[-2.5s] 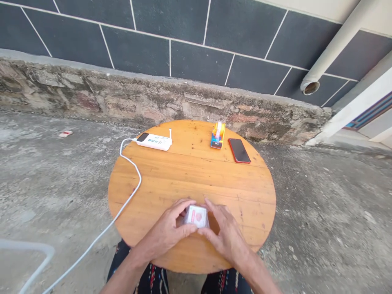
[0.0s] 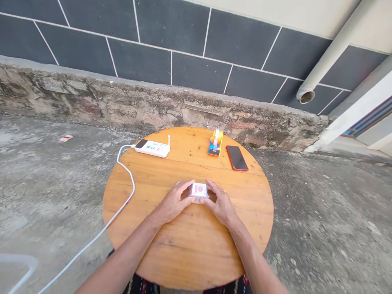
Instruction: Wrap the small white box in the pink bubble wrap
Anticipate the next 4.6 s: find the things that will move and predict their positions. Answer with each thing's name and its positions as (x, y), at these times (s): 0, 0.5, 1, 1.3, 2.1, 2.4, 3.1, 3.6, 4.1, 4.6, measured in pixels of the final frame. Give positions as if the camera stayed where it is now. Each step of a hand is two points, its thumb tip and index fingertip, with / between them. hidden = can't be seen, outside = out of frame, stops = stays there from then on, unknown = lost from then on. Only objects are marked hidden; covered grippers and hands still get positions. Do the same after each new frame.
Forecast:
left hand: (195, 197)/(197, 181) (188, 205)/(190, 176) (190, 198)/(190, 175) (190, 201)/(194, 178) (194, 200)/(199, 183) (192, 199)/(194, 179) (193, 200)/(195, 179) (191, 201)/(195, 179) (185, 200)/(189, 177) (191, 201)/(194, 179)
right hand: (201, 200)/(205, 180) (203, 206)/(211, 178) (203, 200)/(210, 178) (202, 202)/(208, 179) (201, 202)/(208, 180) (203, 201)/(209, 181) (204, 205)/(210, 181) (205, 204)/(210, 181) (222, 190)/(222, 181) (209, 205)/(211, 182)

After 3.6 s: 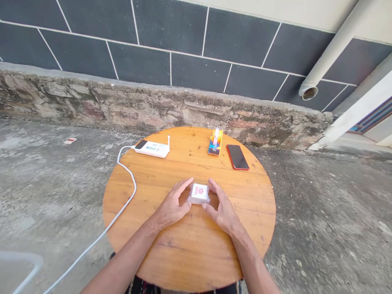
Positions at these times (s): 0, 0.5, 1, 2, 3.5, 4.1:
small white box with red label: (199, 194) (199, 194) (199, 194) (197, 194) (192, 195) (190, 205)
pink bubble wrap sheet: (199, 194) (199, 194) (199, 194) (197, 196) (195, 198) (195, 203)
left hand: (189, 201)/(194, 179) (183, 201)/(188, 177) (189, 201)/(192, 178) (187, 203)/(193, 180) (188, 199)/(194, 185) (190, 209)/(196, 182)
right hand: (204, 204)/(209, 180) (221, 190)/(221, 181) (208, 205)/(210, 182) (212, 196)/(213, 182) (204, 186)/(200, 190) (207, 185)/(205, 191)

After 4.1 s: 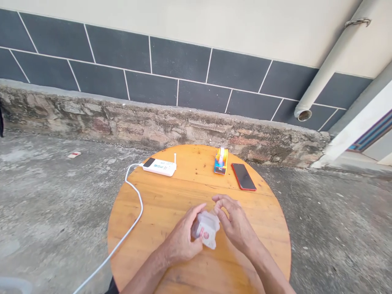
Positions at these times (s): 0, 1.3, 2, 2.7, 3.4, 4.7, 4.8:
pink bubble wrap sheet: (206, 229) (203, 226) (211, 228) (210, 223) (207, 212) (203, 238) (202, 238)
left hand: (200, 236)/(206, 205) (198, 214)/(199, 204) (193, 211)/(198, 208) (198, 218)/(194, 213) (185, 208)/(185, 208) (180, 215)/(183, 200) (180, 214)/(182, 199)
right hand: (218, 209)/(216, 216) (218, 177)/(216, 180) (231, 202)/(231, 211) (223, 202)/(223, 209) (225, 205)/(219, 200) (225, 250)/(219, 241) (216, 240)/(211, 217)

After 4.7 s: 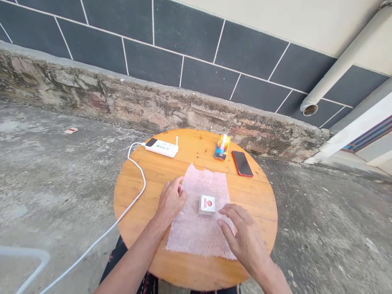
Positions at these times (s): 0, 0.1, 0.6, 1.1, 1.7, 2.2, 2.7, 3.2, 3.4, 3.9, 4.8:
small white box with red label: (208, 205) (208, 205) (252, 204) stops
left hand: (182, 192)/(185, 180) (182, 191)/(185, 179) (181, 191)/(184, 179) (182, 191)/(184, 179) (180, 189)/(184, 178) (179, 189)/(184, 179) (179, 189)/(184, 179) (179, 189)/(182, 178) (181, 189)/(185, 177) (184, 182)/(187, 176) (193, 229)/(200, 208)
right hand: (223, 222)/(218, 215) (215, 214)/(212, 195) (256, 207)/(253, 192) (217, 214)/(207, 205) (219, 215)/(213, 203) (207, 206)/(200, 195) (206, 196)/(204, 186) (204, 193)/(204, 181) (205, 194)/(204, 182) (205, 194)/(205, 182) (218, 192)/(216, 182)

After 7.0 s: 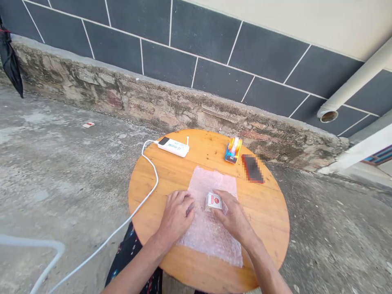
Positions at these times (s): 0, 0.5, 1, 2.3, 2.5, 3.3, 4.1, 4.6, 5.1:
small white box with red label: (214, 202) (215, 203) (220, 211) stops
pink bubble wrap sheet: (211, 213) (211, 213) (211, 213) (217, 195) (216, 195) (219, 204) (218, 200) stops
left hand: (192, 208)/(196, 205) (191, 207)/(196, 205) (191, 207)/(196, 204) (209, 202)/(212, 204) (212, 196)/(214, 198) (214, 205)/(215, 208) (216, 203)/(218, 204) (191, 210)/(188, 205) (198, 210)/(194, 218)
right hand: (218, 209)/(212, 192) (218, 210)/(213, 192) (226, 220)/(223, 205) (230, 200)/(225, 202) (229, 196)/(224, 196) (241, 222)/(243, 206) (224, 216)/(217, 214) (223, 214)/(217, 212) (220, 220)/(216, 214)

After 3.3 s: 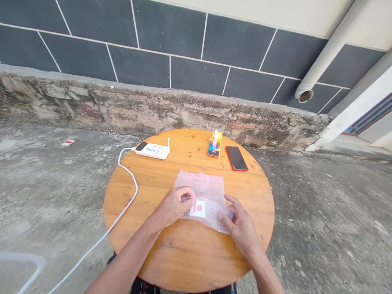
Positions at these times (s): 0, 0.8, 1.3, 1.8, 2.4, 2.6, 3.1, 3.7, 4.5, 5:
left hand: (193, 202)/(194, 205) (194, 199)/(196, 201) (166, 213)/(167, 208) (177, 210)/(174, 219) (180, 210)/(173, 200) (180, 208)/(165, 196) (185, 210)/(184, 211) (186, 209)/(186, 207) (186, 208)/(187, 214) (183, 206)/(185, 212)
right hand: (222, 214)/(224, 197) (201, 212)/(194, 212) (201, 210)/(195, 209) (199, 216)/(195, 211) stops

